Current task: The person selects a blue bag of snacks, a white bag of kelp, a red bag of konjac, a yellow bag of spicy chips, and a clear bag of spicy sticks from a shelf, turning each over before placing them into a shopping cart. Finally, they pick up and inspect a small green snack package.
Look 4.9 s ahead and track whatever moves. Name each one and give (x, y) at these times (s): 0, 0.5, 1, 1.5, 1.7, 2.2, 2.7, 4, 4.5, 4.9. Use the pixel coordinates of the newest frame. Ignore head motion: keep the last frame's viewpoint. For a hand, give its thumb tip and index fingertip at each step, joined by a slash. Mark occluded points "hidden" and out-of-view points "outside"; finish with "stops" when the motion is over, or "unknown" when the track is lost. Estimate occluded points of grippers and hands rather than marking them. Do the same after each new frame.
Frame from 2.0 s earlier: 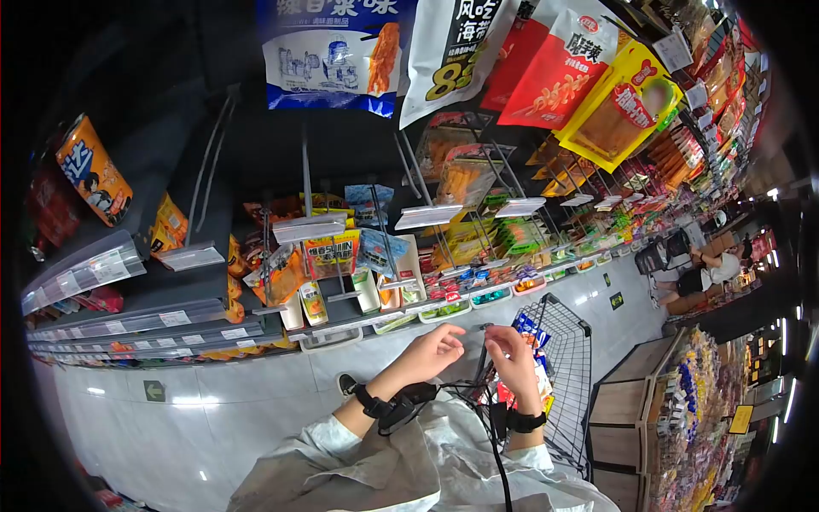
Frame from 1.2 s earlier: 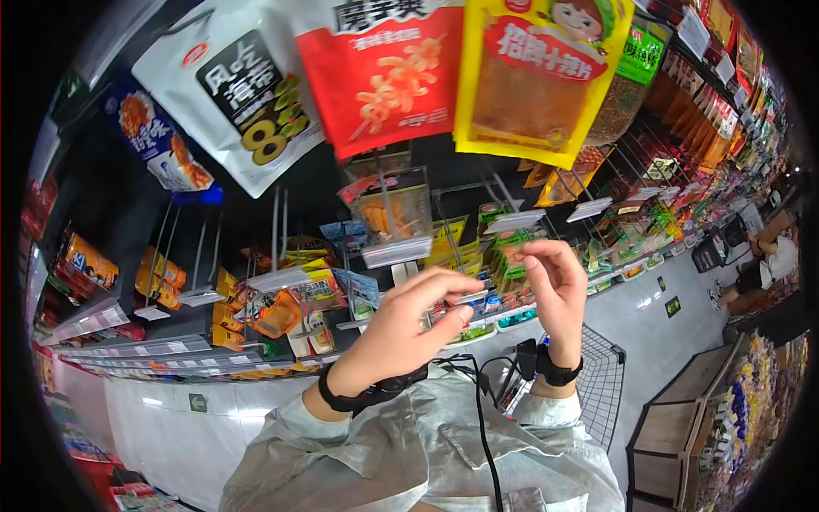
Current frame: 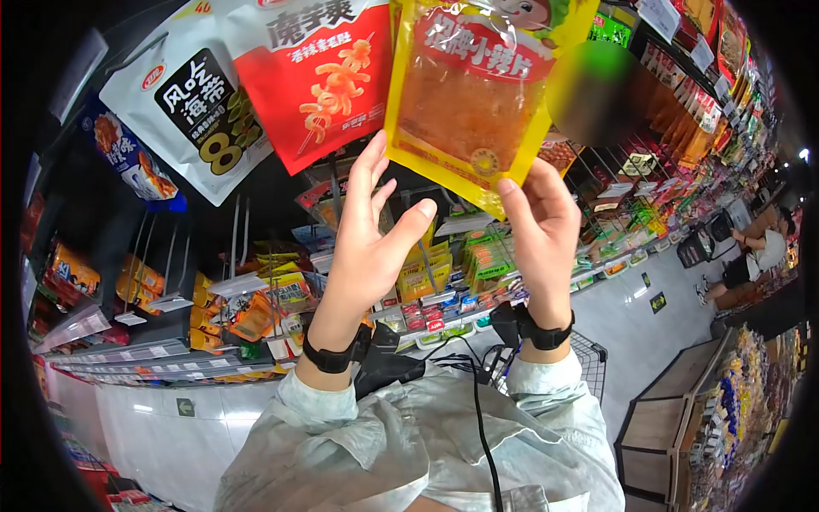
yellow bag of spicy chips: (476, 87) (488, 160) (494, 285) (555, 340) (567, 372) (511, 429) stops
yellow bag of spicy chips: hidden hidden (454, 119) (454, 119) (454, 119) (454, 119) (454, 119) (454, 119) (490, 89) (560, 128)
left hand: (427, 206)/(380, 137) (308, 269)/(311, 206) (352, 365)/(361, 344) (482, 396)/(492, 386) (521, 412)/(528, 400) (536, 428)/(547, 408) (480, 408)/(496, 390) (417, 201)/(358, 124) (436, 178)/(408, 131) (444, 235)/(439, 189)
right hand: (502, 185)/(506, 155) (520, 307)/(533, 247) (437, 396)/(441, 379) (536, 425)/(542, 414) (559, 438)/(567, 427) (574, 445)/(582, 438) (533, 410)/(537, 403) (507, 177)/(541, 139) (518, 167)/(527, 142) (564, 227)/(583, 192)

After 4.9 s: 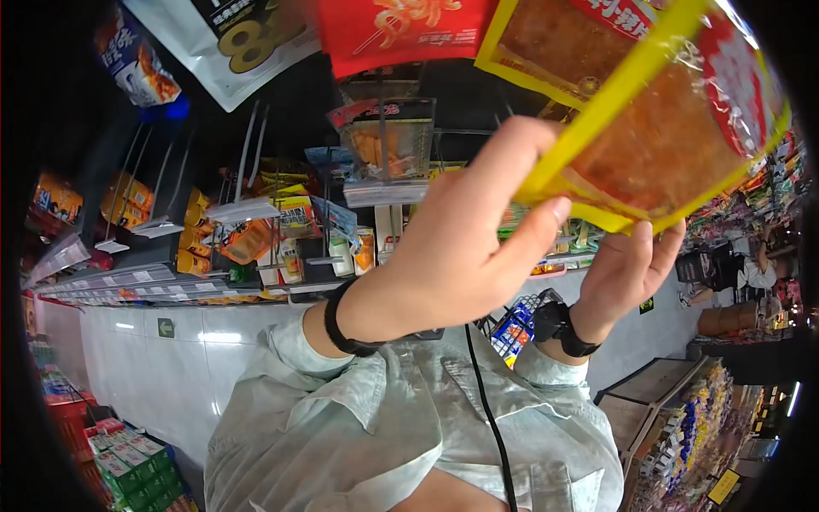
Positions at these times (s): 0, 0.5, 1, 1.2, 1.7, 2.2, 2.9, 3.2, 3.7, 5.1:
yellow bag of spicy chips: (665, 128) (621, 260) (546, 319) (552, 321) (564, 365) (501, 394) stops
left hand: (549, 206)/(559, 149) (402, 314)/(411, 292) (409, 373)/(414, 358) (435, 372)/(442, 351) (517, 417)/(539, 389) (520, 441)/(542, 422) (398, 411)/(415, 393) (324, 376)/(335, 362) (315, 351)/(323, 337) (361, 373)/(361, 352)
right hand: (644, 228)/(669, 200) (500, 329)/(520, 304) (484, 394)/(498, 377) (496, 400)/(511, 385) (550, 435)/(560, 424) (548, 445)/(559, 437) (455, 430)/(465, 417) (387, 417)/(395, 401) (363, 383)/(366, 362) (375, 372)/(367, 363)

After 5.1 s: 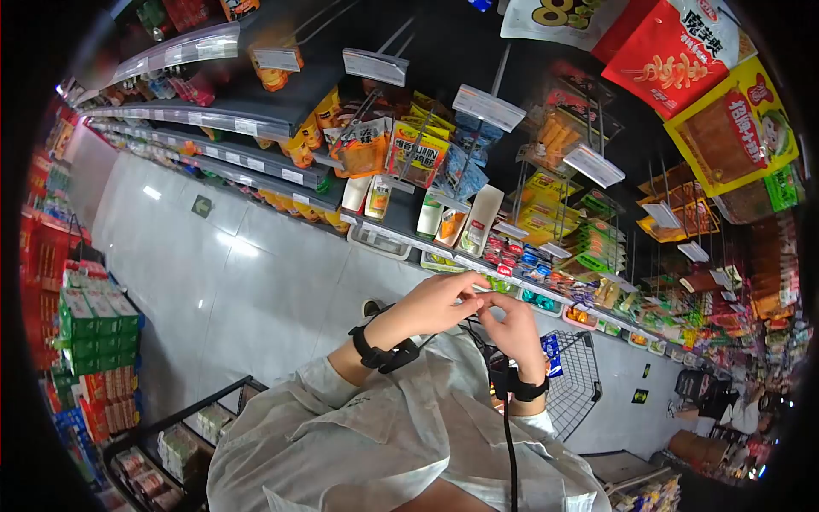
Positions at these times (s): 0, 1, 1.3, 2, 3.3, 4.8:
clear bag of spicy sticks: (563, 128) (563, 128) (563, 128) (562, 187) (567, 382) hidden
left hand: (479, 302)/(485, 285) (518, 194)/(518, 178) (561, 156)/(550, 120) (550, 203)/(547, 189) (543, 387)/(555, 361) (523, 313)/(534, 297)
right hand: (483, 310)/(478, 299) (573, 237)/(571, 228) (605, 187)/(625, 174) (573, 224)/(579, 219) (549, 410)/(557, 404) (572, 343)/(577, 330)

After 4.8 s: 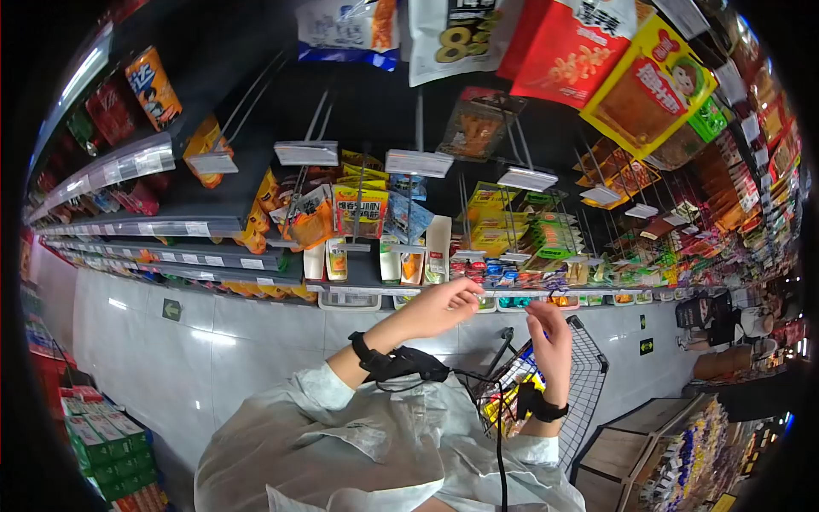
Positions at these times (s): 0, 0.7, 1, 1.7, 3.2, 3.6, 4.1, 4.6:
red and white konjac bag: (576, 51) (576, 51) (576, 51) (580, 46) (569, 319) (568, 370) (507, 391) (507, 391)
left hand: (476, 309)/(482, 294) (522, 196)/(525, 170) (546, 118)/(542, 94) (557, 81)/(552, 74) (551, 334)/(559, 311) (558, 359)/(573, 333) (556, 352)/(566, 340) (503, 302)/(514, 288)
right hand: (532, 319)/(533, 307) (570, 213)/(573, 199) (588, 155)/(602, 127) (584, 151)/(606, 120) (582, 369)/(591, 362) (583, 396)/(596, 392) (583, 383)/(595, 379) (547, 330)/(551, 323)

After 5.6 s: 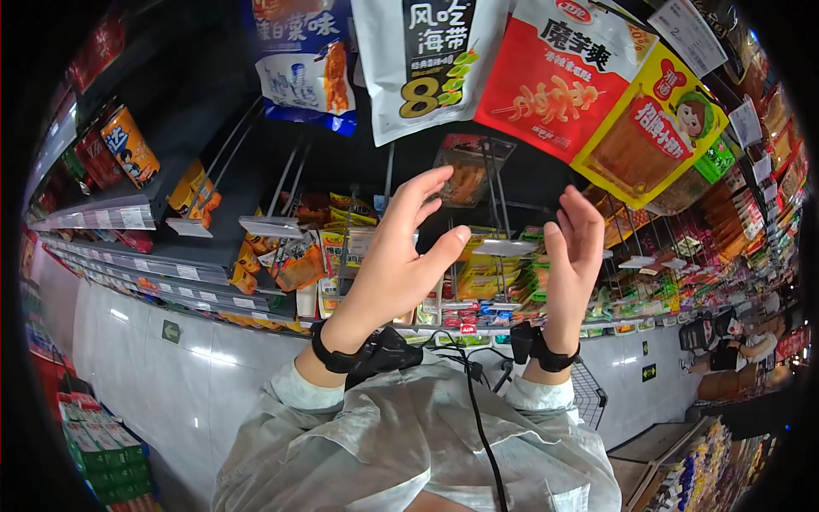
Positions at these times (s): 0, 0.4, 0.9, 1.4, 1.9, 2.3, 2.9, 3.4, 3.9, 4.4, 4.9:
red and white konjac bag: (561, 79) (561, 79) (557, 77) (596, 129) (596, 217) (583, 333) (617, 397) (557, 432) (514, 431) stops
left hand: (461, 234)/(452, 174) (518, 165)/(470, 105) (519, 168)/(473, 106) (490, 219)/(490, 169) (456, 314)/(461, 280) (483, 385)/(491, 364) (572, 441)/(583, 424) (575, 462)/(590, 450) (551, 447)/(566, 431) (524, 406)/(534, 390) (562, 327)/(555, 302)
right hand: (551, 224)/(570, 197) (556, 180)/(589, 147) (562, 172)/(559, 155) (600, 262)/(605, 223) (555, 356)/(558, 327) (543, 422)/(545, 406) (604, 457)/(603, 449) (580, 482)/(589, 477) (581, 463)/(588, 455) (559, 436)/(564, 426) (580, 352)/(578, 348)

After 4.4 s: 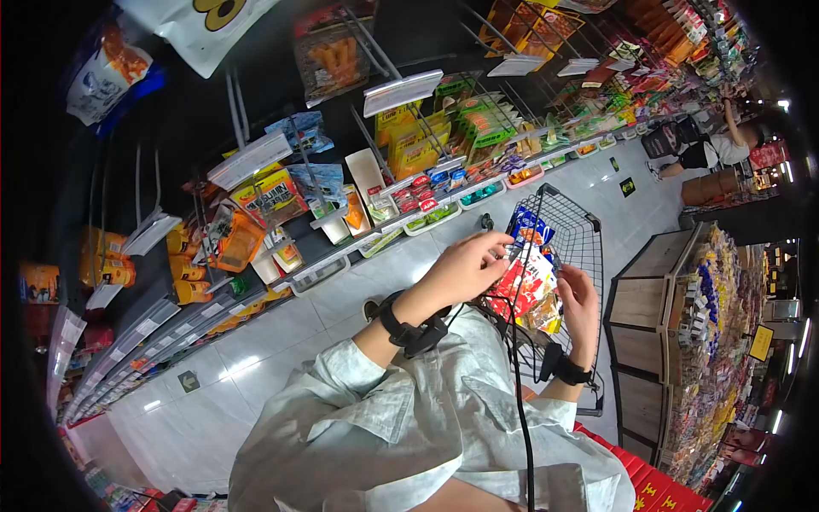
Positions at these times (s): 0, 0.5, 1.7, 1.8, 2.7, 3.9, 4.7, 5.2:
small green snack package: (488, 124) (488, 124) (505, 171) (505, 176) (498, 244) (553, 266) hidden hidden
left hand: (506, 264)/(509, 241) (513, 162)/(493, 140) (491, 158)/(489, 160) (494, 165)/(492, 167) (484, 222)/(484, 223) (528, 233)/(528, 230) (502, 167)/(490, 150) (502, 139)/(479, 122)
right hand: (562, 281)/(564, 269) (546, 183)/(542, 180) (521, 167)/(519, 165) (522, 173)/(519, 172) (510, 253)/(513, 250) (564, 248)/(564, 245) (534, 186)/(529, 179) (515, 143)/(514, 131)

